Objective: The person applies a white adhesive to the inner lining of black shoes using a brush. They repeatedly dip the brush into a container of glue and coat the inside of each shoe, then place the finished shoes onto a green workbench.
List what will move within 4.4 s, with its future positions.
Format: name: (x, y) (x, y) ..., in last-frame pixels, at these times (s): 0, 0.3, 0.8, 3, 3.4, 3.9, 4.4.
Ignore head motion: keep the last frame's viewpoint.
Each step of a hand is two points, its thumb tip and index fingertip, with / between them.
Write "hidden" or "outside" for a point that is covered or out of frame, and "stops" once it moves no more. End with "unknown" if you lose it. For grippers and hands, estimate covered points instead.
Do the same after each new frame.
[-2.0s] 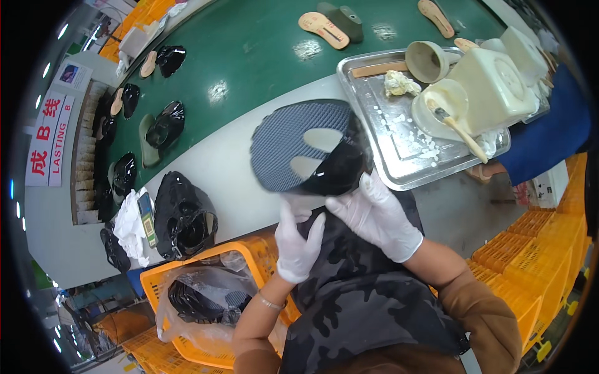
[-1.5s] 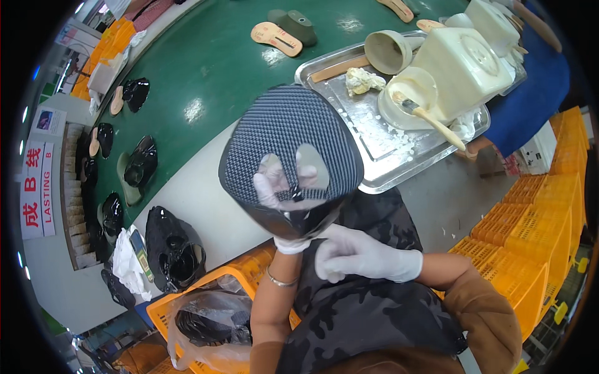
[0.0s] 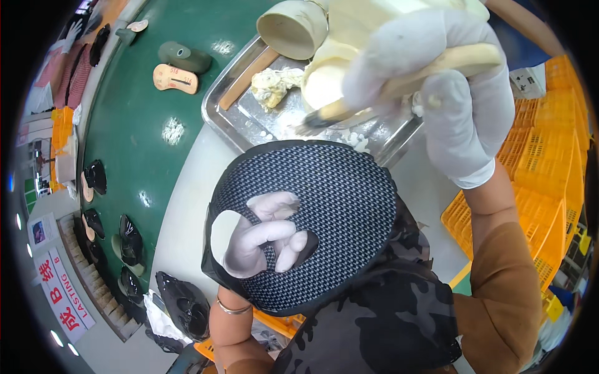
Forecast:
wooden-handled glue brush: (402, 86) (352, 179) (353, 83) (384, 142) (370, 155) (346, 158) (382, 220)
black patent shoe upper: (301, 224) (321, 251) (301, 225) (230, 236) (254, 241) (242, 240) (225, 276)
left hand: (281, 231)/(290, 203) (308, 244)/(315, 216) (283, 240)/(290, 211) (261, 241)/(225, 221) (271, 224)/(252, 195) (256, 213)/(229, 183) (252, 232)/(212, 208)
right hand: (426, 75)/(391, 46) (311, 163)/(278, 121) (330, 105)/(323, 81) (412, 123)/(412, 94) (369, 147)/(370, 111) (332, 171)/(337, 132) (416, 198)/(398, 150)

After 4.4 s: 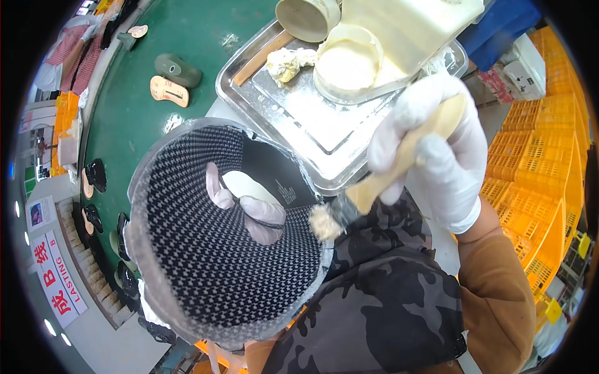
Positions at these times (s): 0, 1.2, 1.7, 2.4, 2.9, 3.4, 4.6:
wooden-handled glue brush: (388, 170) (384, 14) outside outside outside outside outside
black patent shoe upper: (229, 229) (262, 167) (224, 136) (186, 28) (177, 39) (172, 63) (172, 63)
left hand: (259, 193)/(224, 163) (250, 184)/(234, 164) (207, 139)/(207, 118) (191, 36)/(178, 35) (196, 44)/(186, 44) (208, 66)/(201, 50) (194, 296)/(184, 290)
right hand: (419, 135)/(402, 108) outside outside outside outside outside outside

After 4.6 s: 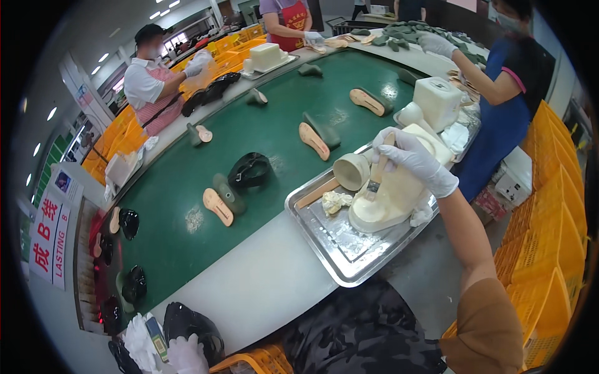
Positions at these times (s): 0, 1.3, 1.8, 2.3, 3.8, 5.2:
wooden-handled glue brush: (378, 169) (392, 201) (374, 241) (377, 200) (397, 210) (389, 231)
black patent shoe upper: (193, 332) (332, 272) (358, 282) (351, 272) (338, 259) (318, 261)
left hand: (202, 349)/(195, 339) (316, 283)/(328, 259) (335, 289)/(354, 272) (329, 291)/(344, 267) (320, 295)/(306, 264) (309, 265)/(311, 263)
right hand: (381, 147)/(379, 149) (401, 192)/(394, 186) (364, 240)/(355, 218) (369, 208)/(365, 201) (414, 192)/(404, 190) (389, 222)/(393, 207)

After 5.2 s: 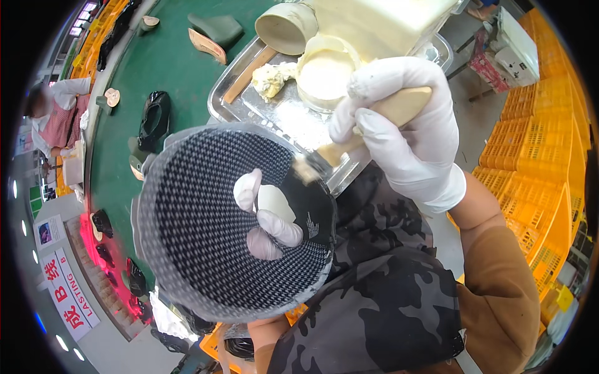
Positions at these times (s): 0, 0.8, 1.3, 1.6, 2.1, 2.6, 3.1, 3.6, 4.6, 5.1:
wooden-handled glue brush: (356, 138) (366, 180) (351, 154) (345, 178) (352, 44) outside outside outside outside (362, 32)
black patent shoe upper: (236, 223) (228, 245) (242, 241) (231, 258) (228, 179) (203, 47) (225, 12) (210, 38) stops
black patent shoe upper: (195, 323) (195, 323) (195, 323) (195, 323) (195, 323) (195, 323) (195, 323) (195, 323) (166, 351) (150, 328)
left hand: (255, 190)/(253, 191) (244, 209)/(231, 200) (251, 229)/(243, 217) (260, 210)/(247, 205) (242, 210)/(210, 188) (197, 67)/(170, 49) (221, 15)/(216, 7) (224, 124)/(219, 109) (201, 315)/(192, 307) (182, 331)/(175, 320)
right hand: (355, 117)/(357, 86) (378, 178)/(388, 129) (352, 161)/(364, 118) (349, 170)/(353, 135) (362, 20)/outside outside outside outside outside (365, 5)/outside

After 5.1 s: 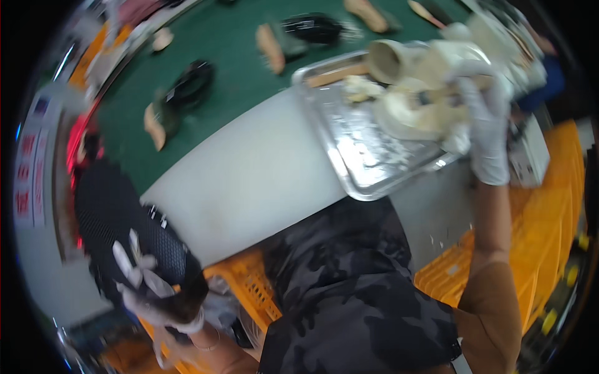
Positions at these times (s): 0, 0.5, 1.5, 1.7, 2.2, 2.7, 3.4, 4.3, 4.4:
wooden-handled glue brush: (447, 92) (425, 111) (436, 124) (483, 110) (454, 104) (455, 155) (450, 146) (437, 159) (433, 158)
black patent shoe upper: (139, 238) (237, 175) (351, 226) (349, 215) (341, 202) (319, 187) (291, 183) (291, 175) (289, 175)
left hand: (144, 274)/(139, 259) (234, 194)/(214, 152) (343, 214)/(357, 205) (343, 209)/(357, 195) (341, 205)/(350, 195) (326, 207)/(320, 166) (309, 201)/(289, 174) (319, 175)/(317, 153) (317, 174)/(315, 152)
right hand: (459, 77)/(456, 65) (428, 112)/(426, 99) (419, 130)/(421, 114) (462, 115)/(463, 104) (436, 99)/(433, 94) (469, 150)/(466, 139) (469, 140)/(467, 127) (421, 166)/(434, 137) (416, 167)/(431, 139)

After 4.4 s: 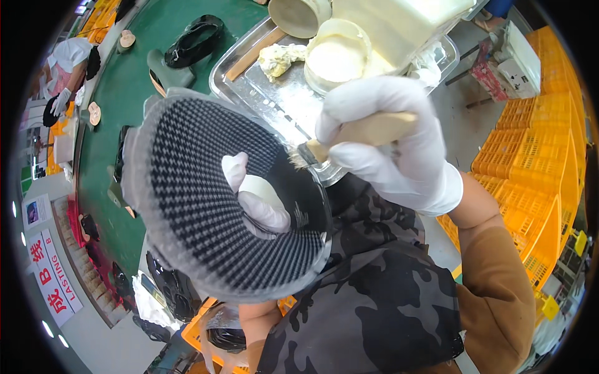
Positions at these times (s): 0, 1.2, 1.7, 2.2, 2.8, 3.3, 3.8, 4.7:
wooden-handled glue brush: (354, 135) (376, 80) outside outside outside (409, 4) outside (380, 102)
black patent shoe upper: (227, 196) (241, 173) (229, 27) outside outside stops
black patent shoe upper: (172, 285) (172, 285) hidden hidden hidden (156, 292) (161, 292) (147, 294)
left hand: (249, 188)/(239, 165) (234, 186)/(225, 162) (207, 37)/(203, 20) outside (219, 37)/(221, 27) (179, 293)/(167, 286) (171, 307)/(163, 297) (165, 311)/(143, 300)
right hand: (333, 155)/(339, 108) (376, 80)/(382, 49) outside (397, 2)/outside outside outside outside (387, 89)/(379, 82)

